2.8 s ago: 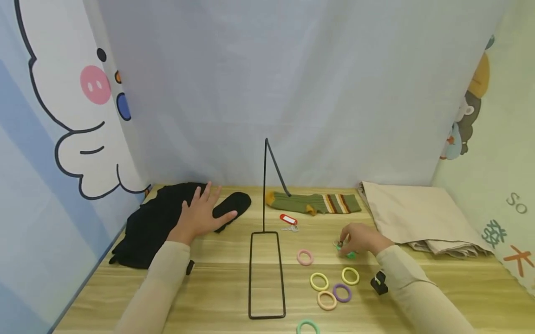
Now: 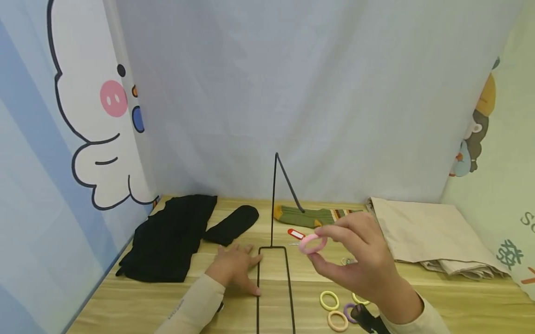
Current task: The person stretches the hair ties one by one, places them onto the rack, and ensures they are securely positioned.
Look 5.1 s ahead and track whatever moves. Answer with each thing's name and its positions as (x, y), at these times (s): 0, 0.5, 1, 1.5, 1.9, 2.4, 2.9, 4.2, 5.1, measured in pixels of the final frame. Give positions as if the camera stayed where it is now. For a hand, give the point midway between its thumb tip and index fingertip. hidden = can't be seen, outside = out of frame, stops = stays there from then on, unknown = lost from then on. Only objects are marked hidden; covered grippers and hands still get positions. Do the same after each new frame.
pink hair tie: (313, 243) (289, 176) (282, 171) stops
yellow hair tie: (329, 300) (329, 300) (329, 300) (329, 300) (326, 296) (304, 278) (312, 232) (287, 182) (287, 182)
right hand: (308, 236) (288, 181) (300, 237) (323, 291) (320, 291) (299, 272) (310, 226) (344, 277) (343, 290)

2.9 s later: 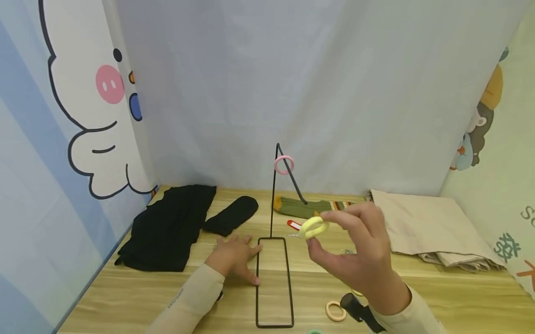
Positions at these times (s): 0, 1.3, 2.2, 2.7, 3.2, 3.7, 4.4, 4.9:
yellow hair tie: (314, 226) (288, 174) stops
yellow hair tie: (358, 289) (358, 289) (350, 281) (312, 272) (307, 240) (289, 179) stops
right hand: (312, 220) (343, 269) (342, 282) (306, 267) (305, 234) (297, 201) (313, 272) (328, 308)

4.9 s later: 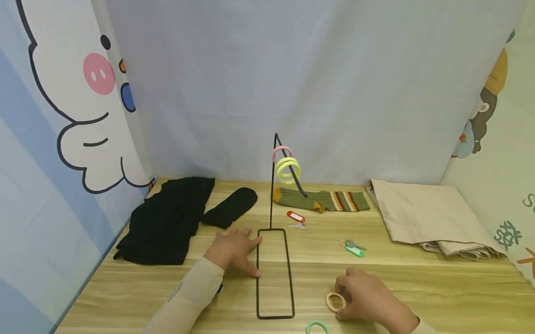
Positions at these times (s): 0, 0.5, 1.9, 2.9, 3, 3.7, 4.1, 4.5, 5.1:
peach hair tie: (336, 302) (327, 305) (304, 223) (290, 175) stops
mint green hair tie: (317, 328) (317, 328) (317, 328) (317, 328) (317, 328) (316, 328) (313, 330) (315, 329) (301, 315)
right hand: (328, 300) (320, 300) (301, 216) (301, 281) (302, 291) (308, 321) (306, 317) (305, 323) (294, 305)

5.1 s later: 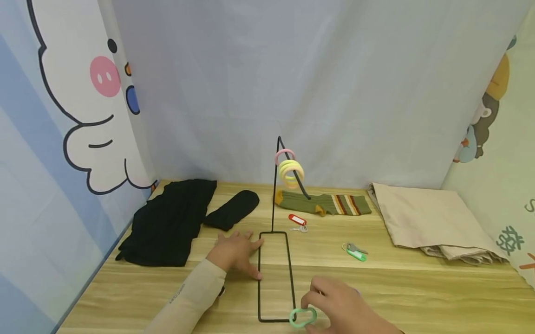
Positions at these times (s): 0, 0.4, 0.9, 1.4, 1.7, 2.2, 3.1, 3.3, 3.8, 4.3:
mint green hair tie: (303, 317) (304, 270) (310, 198) (294, 181) stops
purple hair tie: (351, 296) (351, 296) (351, 296) (351, 296) (351, 296) (351, 296) (318, 306) (309, 301) (307, 250) (296, 182)
right hand: (296, 307) (301, 264) (308, 197) (306, 222) (322, 255) (340, 290) (311, 300) (302, 294) (304, 241) (298, 185)

